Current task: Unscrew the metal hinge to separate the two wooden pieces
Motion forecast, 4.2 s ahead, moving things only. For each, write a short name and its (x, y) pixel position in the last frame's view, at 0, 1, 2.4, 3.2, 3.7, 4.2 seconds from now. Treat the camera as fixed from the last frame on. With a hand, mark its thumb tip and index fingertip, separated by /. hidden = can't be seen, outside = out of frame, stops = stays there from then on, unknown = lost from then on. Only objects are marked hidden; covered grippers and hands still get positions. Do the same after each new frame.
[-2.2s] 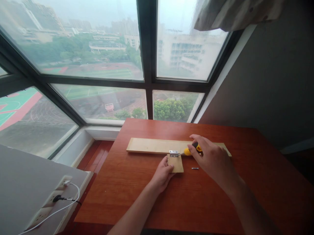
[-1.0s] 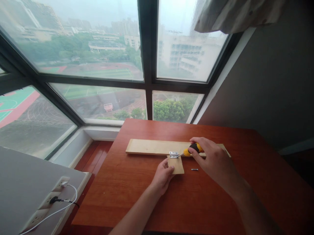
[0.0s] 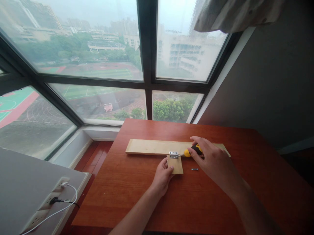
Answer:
right hand: (192, 149)/(191, 140) (195, 155)/(190, 142) (195, 155)/(189, 141) (191, 151)/(191, 143) (194, 150)/(193, 141) (195, 151)/(192, 140)

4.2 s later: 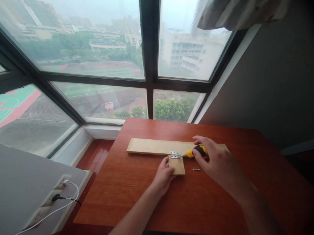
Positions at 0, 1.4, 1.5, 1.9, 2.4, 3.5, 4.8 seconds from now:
right hand: (197, 151)/(194, 140) (199, 153)/(192, 140) (198, 156)/(192, 141) (196, 154)/(193, 146) (195, 157)/(192, 148) (197, 148)/(195, 137) (201, 156)/(194, 141)

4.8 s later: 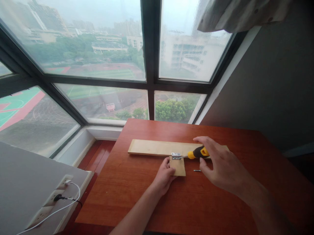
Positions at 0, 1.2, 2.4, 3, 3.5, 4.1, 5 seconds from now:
right hand: (202, 157)/(195, 141) (200, 154)/(199, 145) (205, 162)/(197, 146) (199, 159)/(198, 145) (198, 157)/(198, 145) (202, 154)/(198, 143) (202, 153)/(199, 142)

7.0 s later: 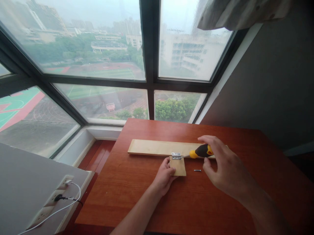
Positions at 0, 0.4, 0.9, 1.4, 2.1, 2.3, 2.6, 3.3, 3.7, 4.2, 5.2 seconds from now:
yellow and black screwdriver: (196, 153) (197, 154) (197, 153) (196, 152) (210, 158) (204, 160) (203, 163) (202, 162) (202, 160) (200, 160) (210, 166)
silver screw: (181, 157) (181, 157) (181, 157) (181, 156) (181, 157) (181, 157) (180, 157) (179, 157) (180, 157) (179, 157) (190, 162)
right hand: (205, 156)/(199, 141) (204, 153)/(200, 139) (205, 155)/(199, 140) (204, 154)/(199, 141) (205, 140)/(203, 139) (185, 150)/(190, 155) (180, 155)/(183, 158) (181, 157)/(182, 158) (181, 158)/(182, 159) (182, 156)/(182, 157) (194, 161)/(192, 164)

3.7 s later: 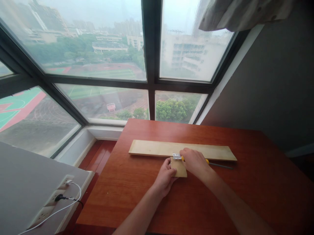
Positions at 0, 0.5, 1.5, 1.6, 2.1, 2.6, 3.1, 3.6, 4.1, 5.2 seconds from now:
yellow and black screwdriver: (203, 161) (201, 161) (211, 167) (218, 170) (218, 175) (222, 176) (220, 166) (218, 160) (196, 146) (188, 142)
small square wooden piece: (179, 168) (179, 169) (179, 168) (179, 168) (178, 168) (177, 169) (169, 174) (170, 174) stops
silver screw: (181, 158) (180, 158) (191, 163) (195, 164) stops
left hand: (179, 171)/(176, 159) (180, 171)/(176, 160) (179, 172)/(177, 160) (179, 172)/(176, 160) (179, 171)/(176, 160) (177, 173)/(175, 160) (168, 173)/(166, 159) (166, 172)/(166, 160) (168, 169)/(170, 158) (168, 158)/(168, 145)
right hand: (182, 158)/(183, 159) (183, 157)/(183, 158) (195, 162)/(193, 164) (199, 163)/(198, 165) (198, 167)/(197, 167) (201, 166)/(200, 165) (210, 160)/(205, 154) (210, 147)/(208, 144) (196, 134)/(196, 131) (189, 130)/(189, 129)

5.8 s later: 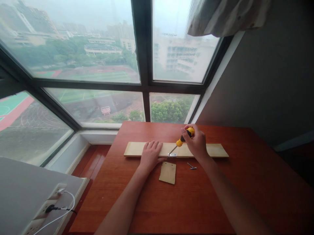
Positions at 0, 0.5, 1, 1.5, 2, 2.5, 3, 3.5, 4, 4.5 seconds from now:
yellow and black screwdriver: (182, 140) (174, 142) (174, 142) (174, 140) stops
right hand: (182, 130)/(184, 131) (171, 136)/(176, 134) (172, 134)/(171, 133) (174, 134)/(170, 128) (174, 135)/(171, 130) (173, 135)/(172, 130) (172, 133)/(173, 131) (174, 133)/(173, 129) (176, 135)/(171, 127) (175, 134)/(172, 127)

